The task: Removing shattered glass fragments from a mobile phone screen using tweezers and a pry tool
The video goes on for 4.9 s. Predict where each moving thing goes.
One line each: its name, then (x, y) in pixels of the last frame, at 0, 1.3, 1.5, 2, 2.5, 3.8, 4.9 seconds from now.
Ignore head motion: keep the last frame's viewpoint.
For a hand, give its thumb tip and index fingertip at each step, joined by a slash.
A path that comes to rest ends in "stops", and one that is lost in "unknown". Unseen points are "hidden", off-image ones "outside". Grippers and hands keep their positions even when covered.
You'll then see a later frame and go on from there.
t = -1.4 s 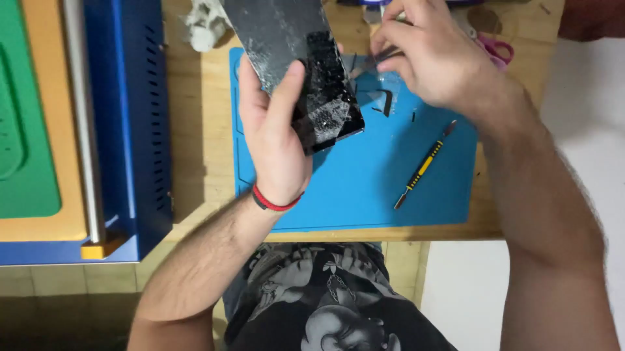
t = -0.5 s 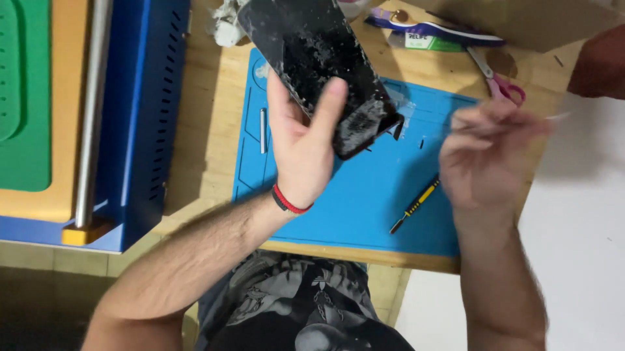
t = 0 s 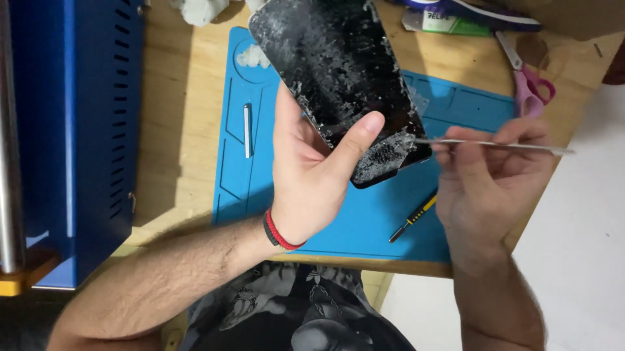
shattered black phone screen: (337, 83) (335, 85) (337, 86) (332, 86) (336, 88) (322, 82) (342, 86)
metal scalpel handle: (498, 145) (488, 151) (488, 151) (490, 153) (489, 151) (510, 165) (482, 163)
small scalpel blade: (418, 140) (399, 153) (400, 155) (399, 156) (400, 159) (399, 140) (402, 163)
left hand: (377, 114)/(318, 51) (364, 113)/(327, 78) (360, 108)/(322, 71) (361, 108)/(322, 80) (360, 106)/(324, 82) (356, 101)/(308, 53) (377, 117)/(333, 80)
right hand: (468, 135)/(496, 140) (461, 145)/(466, 142) (458, 148)/(465, 144) (456, 148)/(465, 145) (453, 149)/(464, 147) (499, 161)/(504, 151) (414, 162)/(424, 169)

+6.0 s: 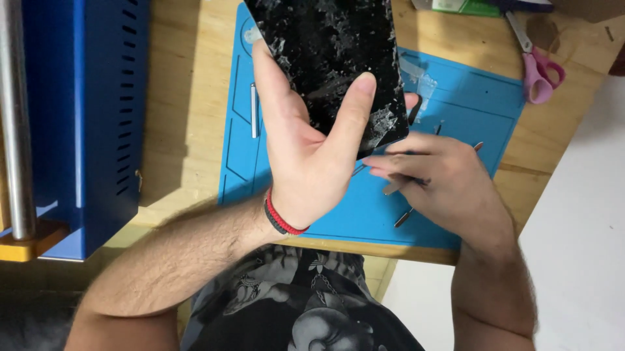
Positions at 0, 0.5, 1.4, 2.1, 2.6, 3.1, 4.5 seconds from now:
shattered black phone screen: (332, 59) (368, 58) (385, 68) (328, 56) (233, 160) (303, 166) (313, 143)
metal scalpel handle: (415, 179) (451, 196) (552, 135) (461, 116) (460, 142) hidden (452, 154)
small scalpel blade: (358, 169) (358, 169) (358, 169) (358, 169) (358, 169) (357, 181) (416, 162)
left hand: (362, 75)/(290, 10) (397, 109)/(363, 78) (400, 104)/(377, 75) (349, 58)/outside (261, 201)/(216, 133) (305, 182)/(273, 119) (390, 149)/(385, 163)
right hand: (391, 170)/(367, 166) (423, 142)/(411, 145) (530, 109)/(523, 110) (417, 112)/(420, 120) (437, 124)/(416, 124) (369, 175)/(364, 180) (428, 166)/(437, 154)

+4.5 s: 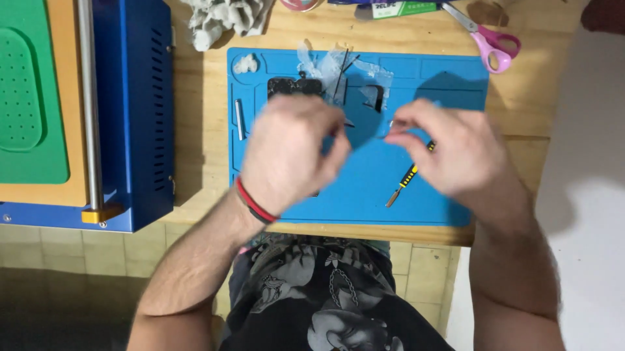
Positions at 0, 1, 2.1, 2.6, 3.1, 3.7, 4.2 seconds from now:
metal scalpel handle: (405, 125) (494, 75) (443, 84) (442, 87) (444, 96) (445, 100) (447, 110)
small scalpel blade: (379, 138) hidden (363, 90) (365, 94) (375, 99) (376, 101) (380, 105)
left hand: (337, 124)/(342, 139) (362, 87)/(360, 85) (346, 87)/(351, 86) (348, 89)/(354, 90) (349, 91)/(354, 93) (350, 94)/(356, 99) (358, 101)/(361, 97)
right hand: (386, 138)/(393, 128) (504, 54)/(471, 56) (428, 88)/(425, 84) (428, 88)/(427, 83) (427, 97)/(423, 90) (428, 101)/(428, 93) (429, 107)/(432, 105)

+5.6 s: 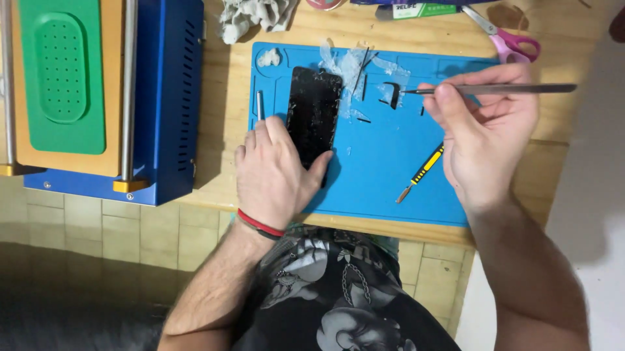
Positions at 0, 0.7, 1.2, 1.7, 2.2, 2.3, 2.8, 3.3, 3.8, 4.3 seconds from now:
shattered black phone screen: (311, 119) (312, 74) (317, 71) (316, 72) (290, 54) (281, 49) (311, 68) (306, 61) (302, 58) (299, 56)
metal scalpel handle: (493, 89) (473, 88) (468, 95) (466, 98) (423, 106) (417, 111) (467, 89) (461, 88) (455, 89) (453, 93)
small scalpel blade: (410, 92) (407, 100) (395, 105) (394, 100) (360, 132) (351, 136) (393, 102) (389, 109) (384, 113) (381, 114)
left hand: (329, 153)/(283, 136) (339, 102)/(341, 100) (350, 104)/(347, 83) (352, 105)/(349, 110) (328, 84)/(326, 83) (328, 79)/(321, 88) (347, 101)/(350, 92) (349, 97)/(327, 128) (346, 93)/(311, 129) (344, 94)/(303, 132)
right hand: (440, 86)/(465, 79) (434, 99)/(443, 87) (420, 100)/(430, 95) (420, 101)/(427, 95) (369, 127)/(371, 127) (362, 130)/(366, 127) (418, 95)/(425, 93) (404, 107)/(414, 103) (395, 111)/(406, 107) (394, 111)/(405, 109)

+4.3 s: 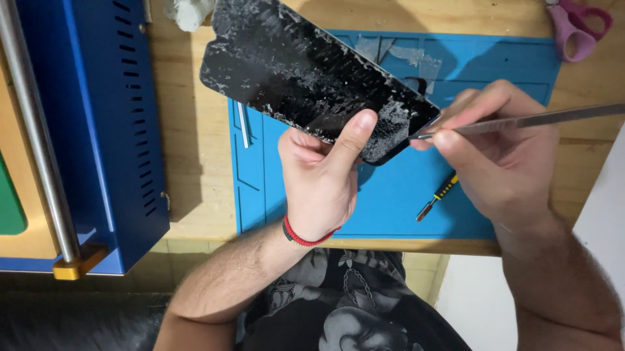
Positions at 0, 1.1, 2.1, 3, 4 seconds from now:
shattered black phone screen: (312, 76) (303, 86) (307, 131) (318, 106) (320, 98)
metal scalpel handle: (527, 120) (497, 126) (535, 120) (528, 112) (528, 119)
small scalpel blade: (418, 137) (401, 146) (426, 142) (430, 128) (429, 144)
left hand: (371, 116)/(316, 169) (365, 110)/(353, 126) (378, 144)/(369, 136) (391, 132)/(379, 124) (399, 135)/(372, 179)
right hand: (436, 135)/(451, 132) (418, 143)/(432, 141) (460, 141)/(468, 131) (450, 125)/(454, 120) (448, 138)/(465, 135)

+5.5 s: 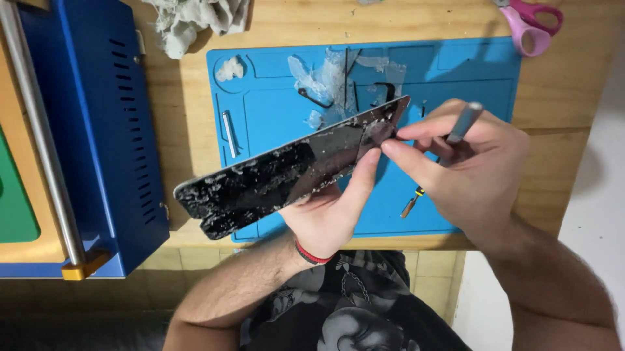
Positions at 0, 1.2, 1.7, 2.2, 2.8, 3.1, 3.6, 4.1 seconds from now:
shattered black phone screen: (293, 171) (304, 106) (304, 104) (292, 100) (313, 100) (319, 104) (345, 101) (307, 94)
metal scalpel handle: (461, 127) (543, 94) (519, 112) (490, 120) (519, 100) (514, 98) (507, 87) (518, 111)
small scalpel blade: hidden (445, 115) (414, 120) (400, 115) (427, 121) (414, 138) (414, 161) (426, 124)
left hand: (379, 159)/(371, 142) (363, 146)/(358, 156) (368, 150)/(312, 191) (356, 141)/(309, 184) (370, 153)/(359, 173) (371, 159)/(359, 181) (371, 164)/(330, 185) (369, 157)/(346, 180)
right hand: (388, 139)/(402, 136) (510, 98)/(495, 100) (469, 109)/(453, 108) (445, 116)/(429, 112) (495, 98)/(472, 107) (475, 113)/(453, 121) (455, 125)/(441, 137) (468, 123)/(455, 116)

